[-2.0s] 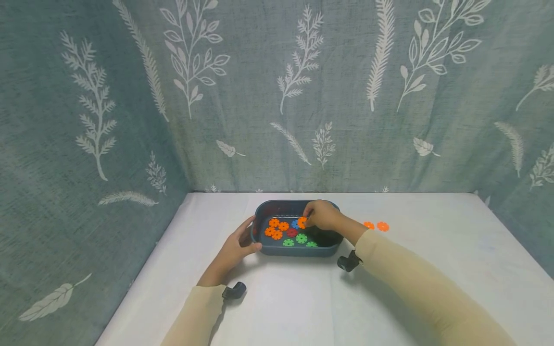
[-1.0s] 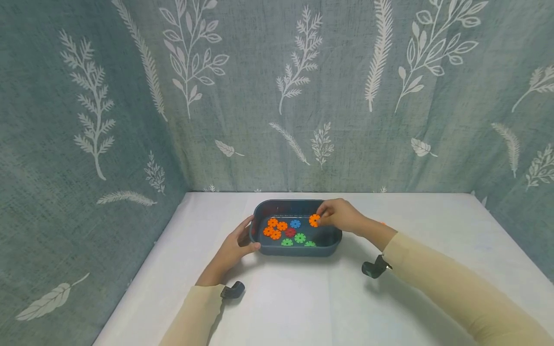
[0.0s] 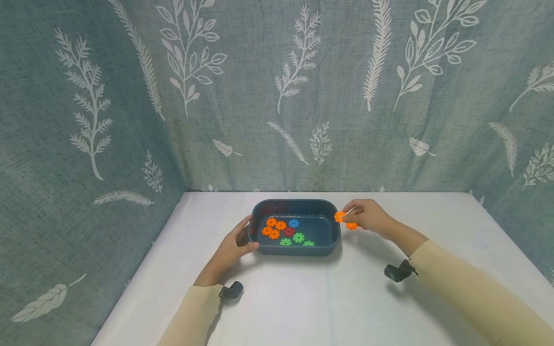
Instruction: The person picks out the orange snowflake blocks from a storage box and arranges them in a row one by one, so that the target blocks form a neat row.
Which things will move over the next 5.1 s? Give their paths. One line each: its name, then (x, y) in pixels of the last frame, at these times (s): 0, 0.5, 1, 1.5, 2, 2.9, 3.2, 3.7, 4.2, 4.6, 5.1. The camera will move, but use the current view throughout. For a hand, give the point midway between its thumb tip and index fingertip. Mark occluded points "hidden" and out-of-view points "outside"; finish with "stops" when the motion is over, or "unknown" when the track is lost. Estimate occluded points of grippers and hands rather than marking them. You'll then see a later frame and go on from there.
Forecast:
orange snowflake block: (339, 217) (360, 214) (376, 215) (386, 217) (393, 222) stops
right hand: (335, 216) (354, 213) (371, 214) (381, 215) (388, 220) (390, 222) (390, 223) (388, 225) (388, 225) (387, 225) (387, 218)

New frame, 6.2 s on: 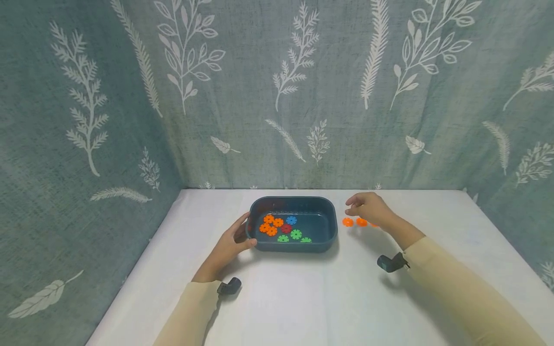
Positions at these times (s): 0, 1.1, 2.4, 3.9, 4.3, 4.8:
right hand: (338, 209) (292, 211) (261, 218) (255, 223) (256, 220) (263, 225)

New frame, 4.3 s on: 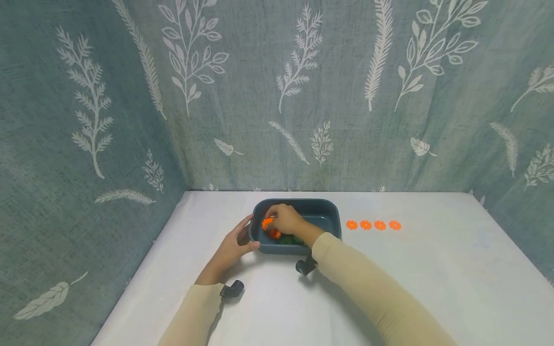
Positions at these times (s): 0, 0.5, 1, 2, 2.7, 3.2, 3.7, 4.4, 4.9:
orange snowflake block: (267, 223) (273, 225) (282, 227) (311, 217) (333, 214) (348, 214) (360, 213) (377, 213) (385, 213)
right hand: (259, 222) (266, 227) (276, 227) (302, 216) (325, 214) (340, 213) (352, 212) (369, 211) (378, 212)

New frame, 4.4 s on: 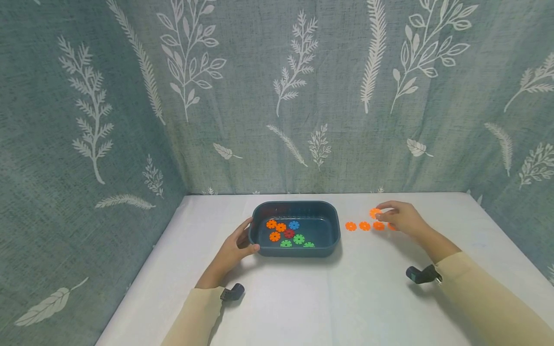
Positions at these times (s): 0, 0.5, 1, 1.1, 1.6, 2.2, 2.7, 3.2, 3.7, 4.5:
orange snowflake block: (375, 213) (383, 213) (392, 216) (394, 216) (402, 217) (406, 220) (407, 222) stops
right hand: (367, 212) (376, 213) (385, 214) (387, 214) (395, 215) (400, 219) (401, 221) stops

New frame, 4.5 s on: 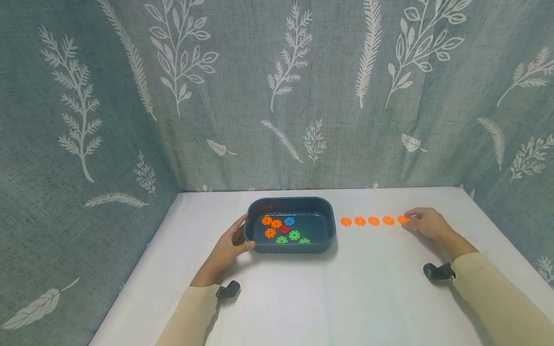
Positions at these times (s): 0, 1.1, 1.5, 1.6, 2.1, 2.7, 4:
right hand: (396, 220) (364, 210) (346, 206) (341, 205) (318, 204) (292, 210) (268, 221)

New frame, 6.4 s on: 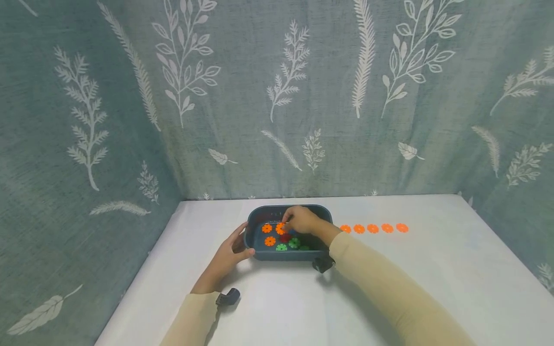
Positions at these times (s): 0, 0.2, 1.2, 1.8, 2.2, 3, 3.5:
orange snowflake block: (281, 228) (287, 227) (317, 215) (339, 219) (355, 218) (384, 219) (398, 223)
right hand: (276, 226) (282, 225) (312, 213) (334, 217) (349, 216) (377, 217) (393, 220)

